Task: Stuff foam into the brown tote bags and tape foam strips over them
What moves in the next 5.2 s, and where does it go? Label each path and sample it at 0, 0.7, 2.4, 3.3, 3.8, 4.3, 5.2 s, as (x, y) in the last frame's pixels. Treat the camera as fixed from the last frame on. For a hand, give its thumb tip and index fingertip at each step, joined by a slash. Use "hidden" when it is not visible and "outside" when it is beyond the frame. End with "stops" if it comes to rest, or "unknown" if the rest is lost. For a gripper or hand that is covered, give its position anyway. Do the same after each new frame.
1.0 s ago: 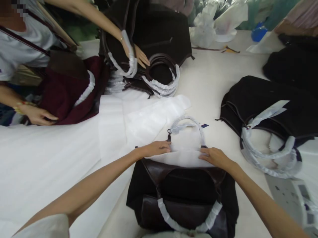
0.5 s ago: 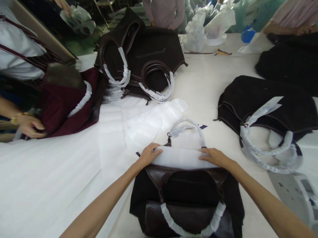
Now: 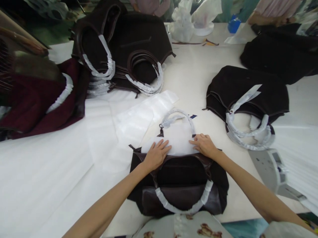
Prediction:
brown tote bag: (179, 178) (180, 182) (177, 165) (160, 158) (153, 155) (179, 167) (177, 176)
narrow white foam strip: hidden hidden (179, 137) (175, 114) hidden hidden (188, 168)
left hand: (164, 151)/(171, 146) (141, 179)/(148, 176) (172, 150)/(173, 142) unknown

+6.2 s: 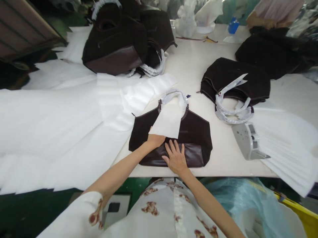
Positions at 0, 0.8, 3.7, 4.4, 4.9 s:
brown tote bag: (171, 141) (169, 141) (165, 133) stops
narrow white foam strip: (168, 121) (161, 100) (165, 128) (174, 130) (175, 126)
wide white foam sheets: hidden hidden hidden (220, 163) (168, 159)
right hand: (163, 156)/(165, 144) (168, 109)/(165, 106) (77, 142)/(79, 140) (220, 172)/(222, 173) (173, 166)/(172, 165)

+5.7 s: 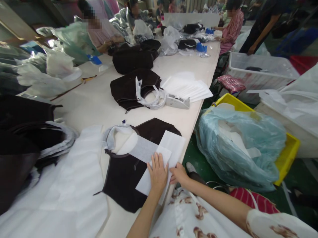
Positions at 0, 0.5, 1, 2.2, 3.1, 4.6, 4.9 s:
narrow white foam strip: (144, 149) (144, 149) (144, 149) (137, 147) stops
wide white foam sheets: (161, 162) (161, 160) (162, 160) (155, 152) (155, 153) stops
left hand: (165, 163)/(160, 154) (173, 175)/(165, 157) (169, 174)/(165, 157) (162, 168)/(156, 150) (164, 166)/(157, 150) (162, 162)/(161, 166) (160, 161)/(160, 165)
right hand: (170, 170)/(170, 168) (175, 171)/(173, 172) (182, 162)/(176, 164) (171, 160)/(167, 162) (164, 158)/(165, 160) (157, 157)/(160, 157) (165, 147)/(163, 154)

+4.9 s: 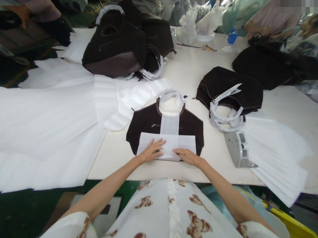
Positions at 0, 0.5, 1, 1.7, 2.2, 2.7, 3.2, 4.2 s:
left hand: (163, 154)/(160, 155) (162, 153)/(160, 155) (163, 155)/(159, 157) (164, 155)/(159, 157) (162, 153)/(159, 156) (162, 152)/(159, 155) (161, 152)/(161, 152) (159, 149)/(167, 146)
right hand: (178, 155)/(171, 155) (173, 153)/(175, 156) (179, 159)/(177, 157) (175, 159)/(174, 156) (175, 156)/(175, 158) (174, 153)/(176, 155) (174, 150)/(176, 153) (230, 158)/(226, 159)

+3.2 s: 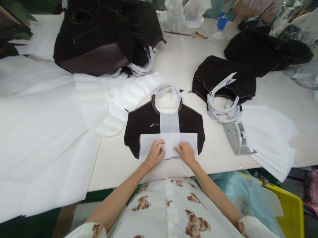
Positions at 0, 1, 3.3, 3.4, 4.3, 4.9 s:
piece of clear tape: hidden hidden hidden hidden (171, 146) (179, 138)
left hand: (163, 151)/(163, 151) (161, 149)/(169, 144) (160, 149)/(170, 143) (161, 150)/(169, 144) (163, 153)/(171, 147) (162, 151)/(171, 147)
right hand: (176, 148)/(179, 150) (231, 149)/(228, 150) unknown

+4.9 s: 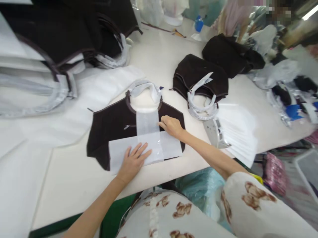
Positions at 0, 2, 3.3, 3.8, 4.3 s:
piece of clear tape: (159, 140) (159, 154) (159, 154) hidden hidden
piece of clear tape: hidden (215, 161) hidden (140, 143) (137, 148)
left hand: (140, 158)/(151, 152) (141, 156)/(148, 147) (141, 159)/(139, 141) (141, 161)/(135, 141) (139, 155)/(138, 140)
right hand: (158, 131)/(161, 131) (215, 157)/(215, 162) unknown

